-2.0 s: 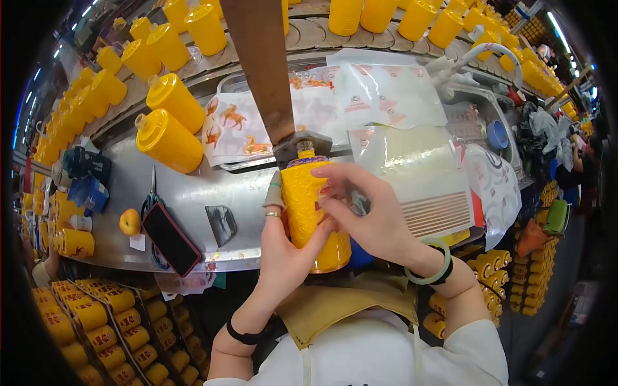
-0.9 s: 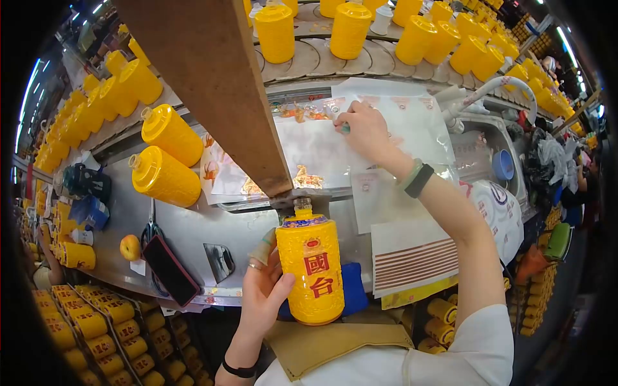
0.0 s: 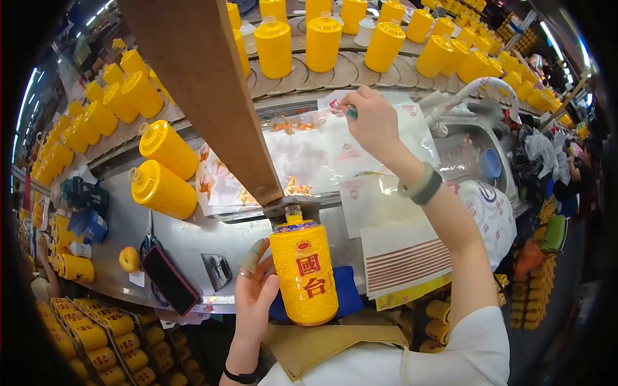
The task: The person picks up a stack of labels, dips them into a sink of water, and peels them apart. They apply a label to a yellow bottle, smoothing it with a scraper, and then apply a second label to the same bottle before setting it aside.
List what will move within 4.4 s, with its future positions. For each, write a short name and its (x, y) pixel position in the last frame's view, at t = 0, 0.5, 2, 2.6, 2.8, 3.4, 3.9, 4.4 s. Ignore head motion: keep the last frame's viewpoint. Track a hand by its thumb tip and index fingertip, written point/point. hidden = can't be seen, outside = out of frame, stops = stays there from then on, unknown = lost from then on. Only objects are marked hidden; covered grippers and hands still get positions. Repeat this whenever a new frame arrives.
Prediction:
white backing sheets with faint red stamps: (388, 135) (391, 132) (420, 114) (481, 132) (490, 140) (528, 213) (519, 299) (494, 299)
small brown horse decal: hidden hidden (333, 104) (394, 109) hidden hidden hidden hidden
small dark green scraper: (351, 113) (338, 133) hidden hidden hidden hidden (556, 304) (498, 326)
left hand: (278, 277)/(262, 242) (272, 273)/(257, 242) (356, 270)/(340, 215) (398, 109)/(377, 89) (360, 134)/(346, 108) (488, 193)/(482, 153) (519, 249)/(523, 238) (492, 318)/(497, 300)
right hand: (348, 112)/(345, 109) (334, 134)/(332, 121) (445, 71)/(431, 63) (526, 96)/(509, 80) (533, 106)/(523, 100) (565, 185)/(556, 179) (549, 299)/(544, 297) (496, 313)/(493, 311)

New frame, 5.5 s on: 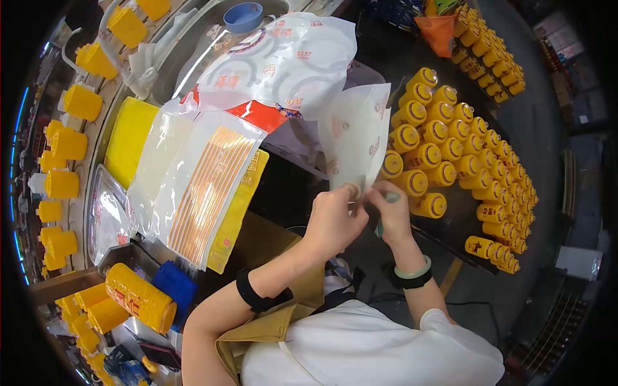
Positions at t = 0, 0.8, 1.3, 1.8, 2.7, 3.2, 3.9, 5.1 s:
white backing sheets with faint red stamps: (355, 135) (360, 181) (392, 148) (374, 166) (362, 190) hidden hidden hidden
left hand: (358, 205)/(353, 200) (333, 173)/(332, 172) (315, 119)/(310, 112) (366, 130)/(353, 119) (348, 187)/(349, 173) (287, 167)/(280, 149) (120, 297)/(75, 269) (223, 360)/(218, 356)
right hand: (365, 190)/(365, 192) (386, 163)/(379, 164) (416, 153)/(402, 146) (400, 164)/(386, 161) (382, 175)/(373, 166) (366, 107)/(368, 104) (165, 66)/(158, 65) (144, 267)/(139, 241)

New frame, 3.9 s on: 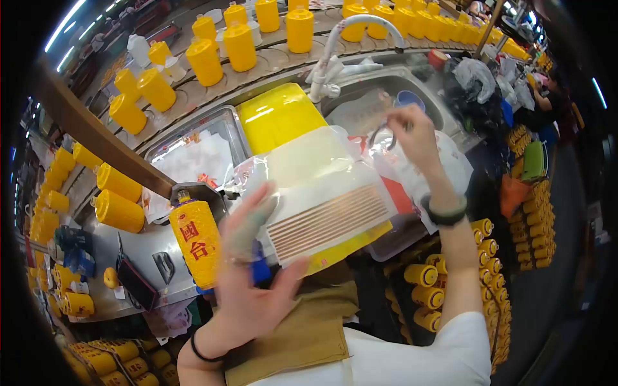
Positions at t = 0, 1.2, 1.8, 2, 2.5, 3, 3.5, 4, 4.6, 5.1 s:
pink label sheets with round seals: hidden (160, 316) (173, 293) (165, 298) (174, 316) (157, 360) (190, 345) (174, 334) (155, 336) (153, 330)
small dark green scraper: hidden hidden hidden hidden hidden (197, 331) (187, 342) (204, 309) (207, 288) (202, 268)
left hand: (297, 258)/(274, 202) (193, 334)/(189, 327) (169, 321)/(173, 307) (162, 309)/(165, 306) (175, 320)/(172, 320) (171, 370)/(164, 367) (199, 348)/(194, 347) (189, 332)/(184, 330) (171, 316)/(168, 311) (158, 289)/(161, 286)
right hand: (391, 122)/(387, 115) (259, 233)/(260, 208) (242, 244)/(251, 236) (230, 255)/(243, 250) (237, 255)/(246, 229) (197, 329)/(178, 319) (192, 348)/(174, 337) (201, 320)/(199, 305) (193, 285)/(195, 283) (183, 261)/(186, 259)

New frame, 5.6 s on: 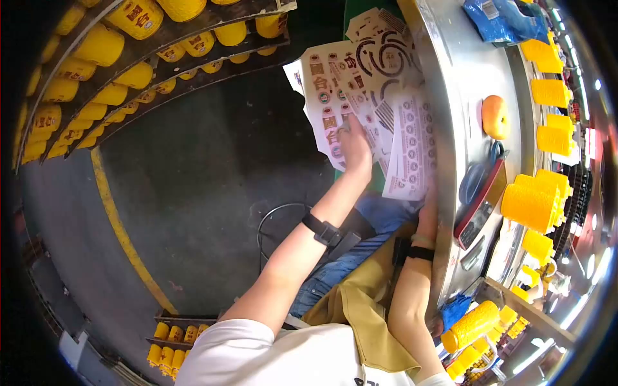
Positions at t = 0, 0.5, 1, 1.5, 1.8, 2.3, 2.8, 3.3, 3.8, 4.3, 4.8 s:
label sheet with red characters: (333, 104) (336, 102) (338, 149) (397, 172) (389, 178) (396, 184) (397, 182) (393, 177) (383, 186) (357, 143) (313, 177)
label sheet with red characters: hidden hidden hidden hidden hidden hidden hidden hidden outside (331, 203) (334, 233)
small dark green scraper: (404, 232) (392, 230) (377, 227) (404, 249) (403, 256) (407, 256) (407, 255) (406, 257) (400, 260) (404, 262) (400, 276)
left hand: (349, 114)/(359, 125) (368, 121)/(357, 115) (315, 160)/(308, 138) (308, 99)/(302, 96) (364, 39)/(347, 29) (369, 25)/(356, 20) (370, 18)/(361, 15) (362, 17)/(354, 6) (291, 1)/outside (276, 170)/(281, 156) (288, 208)/(295, 192)
right hand: (429, 184)/(424, 186) (421, 182)/(424, 175) (372, 196)/(365, 193) (417, 230)/(412, 220) (414, 238)/(409, 226) (416, 239)/(414, 232) (415, 239)/(411, 234) (417, 239)/(415, 230) (413, 240)/(415, 233) (406, 240)/(406, 220) (399, 251)/(394, 230)

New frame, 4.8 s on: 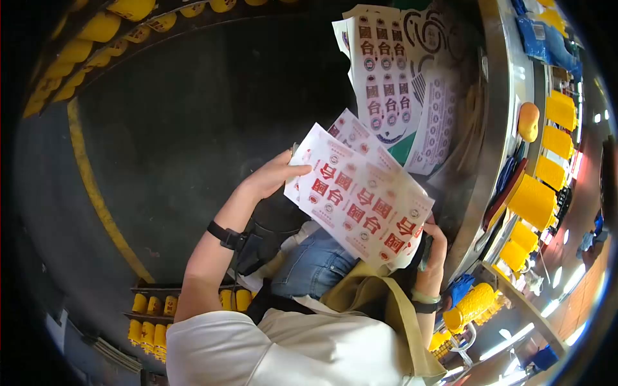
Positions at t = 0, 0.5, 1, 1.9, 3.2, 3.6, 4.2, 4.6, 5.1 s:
label sheet with red characters: (355, 137) (349, 128) (373, 114) (554, 289) (422, 313) (421, 310) (433, 319) stops
label sheet with red characters: (359, 201) (364, 195) (408, 223) (480, 311) (421, 315) (420, 311) (433, 319) stops
small dark green scraper: (423, 251) (428, 258) (439, 285) hidden hidden hidden hidden (476, 311) (479, 307)
left hand: (310, 169)/(315, 151) (313, 169)/(317, 153) (353, 177)/(308, 111) (533, 321)/(535, 284) (504, 303)/(503, 299) (509, 300)/(506, 296) (491, 292)/(495, 276) (475, 313)/(487, 286) (477, 312)/(486, 285)
right hand: (425, 226)/(418, 204) (439, 230)/(423, 217) (430, 269)/(433, 256) (456, 351)/(463, 339) (417, 331)/(421, 336) (421, 327)/(424, 329) (466, 328)/(471, 321) (485, 304)/(486, 294) (489, 299)/(485, 292)

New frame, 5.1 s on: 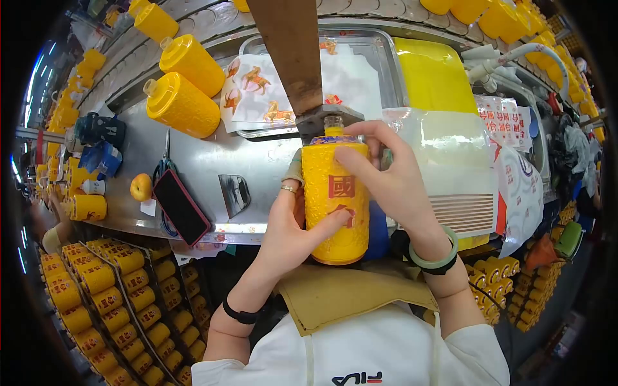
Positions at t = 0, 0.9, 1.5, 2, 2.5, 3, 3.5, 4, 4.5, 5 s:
yellow bottle with red characters: (336, 200) (334, 197) (334, 198) (333, 197) (333, 197) (333, 196) (330, 190) stops
small dark green scraper: (384, 158) (389, 186) (388, 186) (393, 185) (388, 186) (389, 185) (384, 158) (394, 162) (369, 154) (336, 145)
left hand: (347, 216)/(321, 156) (326, 180)/(312, 146) (328, 179)/(315, 148) (323, 178)/(310, 145) (326, 180)/(313, 145) (326, 178)/(311, 145) (339, 188)/(309, 141) (322, 170)/(301, 134) (327, 160)/(307, 128) (342, 168)/(315, 130)
right hand: (343, 158)/(351, 138) (348, 183)/(360, 144) (347, 183)/(360, 143) (353, 179)/(360, 144) (347, 182)/(359, 142) (349, 181)/(359, 144) (340, 157)/(351, 141) (354, 157)/(358, 143) (357, 161)/(361, 140) (356, 140)/(326, 118)

